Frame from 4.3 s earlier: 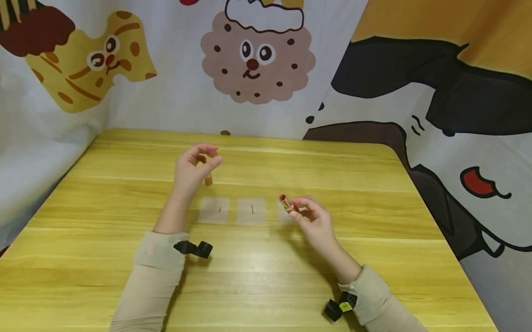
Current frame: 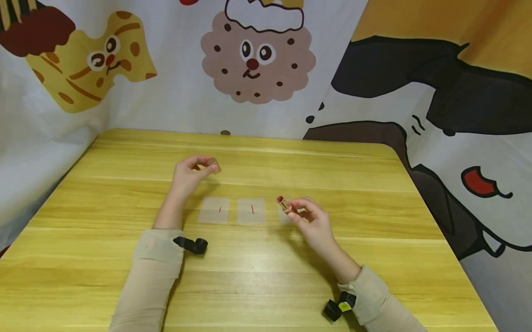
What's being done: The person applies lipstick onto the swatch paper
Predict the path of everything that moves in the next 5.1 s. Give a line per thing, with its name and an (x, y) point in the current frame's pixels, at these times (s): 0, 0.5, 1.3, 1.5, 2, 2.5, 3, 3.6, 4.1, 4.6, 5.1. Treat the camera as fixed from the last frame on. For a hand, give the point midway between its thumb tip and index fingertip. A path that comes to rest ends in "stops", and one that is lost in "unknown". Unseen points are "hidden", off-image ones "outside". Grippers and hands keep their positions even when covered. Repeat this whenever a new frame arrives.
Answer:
gold lipstick cap: (215, 168) (229, 164) (250, 166) (254, 167) (266, 175) (276, 184) (280, 189) (284, 193) (287, 198) (288, 199) (292, 197)
red lipstick in gold tube: (286, 206) (285, 206) (287, 206) (287, 205) (287, 205) (288, 204) (290, 205) (292, 205) (295, 207) stops
left hand: (216, 162) (229, 158) (248, 160) (253, 163) (265, 172) (276, 181) (281, 187) (285, 190) (288, 195) (288, 196) (293, 195)

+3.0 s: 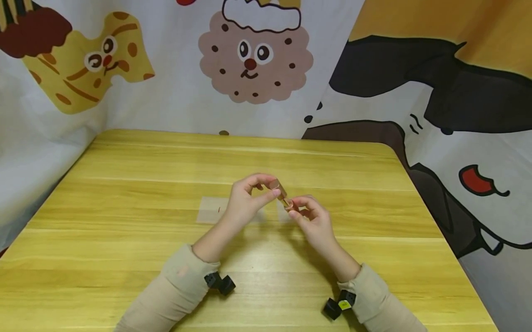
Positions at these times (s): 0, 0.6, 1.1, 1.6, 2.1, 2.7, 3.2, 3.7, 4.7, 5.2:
gold lipstick cap: (278, 189) (282, 193) (286, 198) (286, 198) (290, 197) (305, 191) (314, 191) (317, 192) (319, 196) (320, 197)
red lipstick in gold tube: (288, 205) (290, 205) (293, 207) (294, 208) (297, 206) (308, 200) (315, 199) (318, 201) (319, 205) (320, 206)
left hand: (279, 186) (283, 190) (286, 195) (287, 196) (291, 195) (309, 189) (319, 190) (322, 190) (323, 194) (324, 195)
right hand: (291, 208) (292, 207) (293, 207) (293, 207) (295, 206) (308, 200) (314, 200) (318, 201) (317, 206) (317, 206)

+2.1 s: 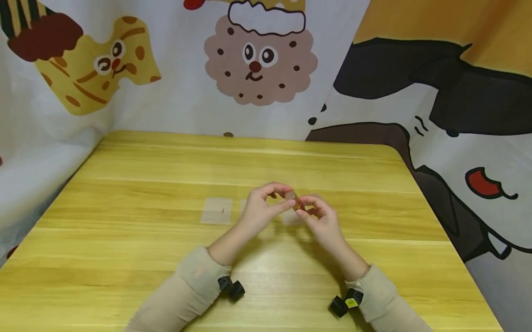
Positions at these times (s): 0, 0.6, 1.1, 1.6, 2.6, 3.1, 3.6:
gold lipstick cap: (294, 198) (309, 192) (318, 192) (321, 193) (323, 197) (324, 198) hidden
red lipstick in gold tube: (301, 207) (312, 202) (319, 201) (322, 202) (323, 207) (324, 207) hidden
left hand: (295, 196) (313, 190) (323, 191) (326, 192) (327, 196) (328, 197) unknown
right hand: (299, 207) (312, 202) (318, 202) (322, 202) (321, 208) (321, 208) unknown

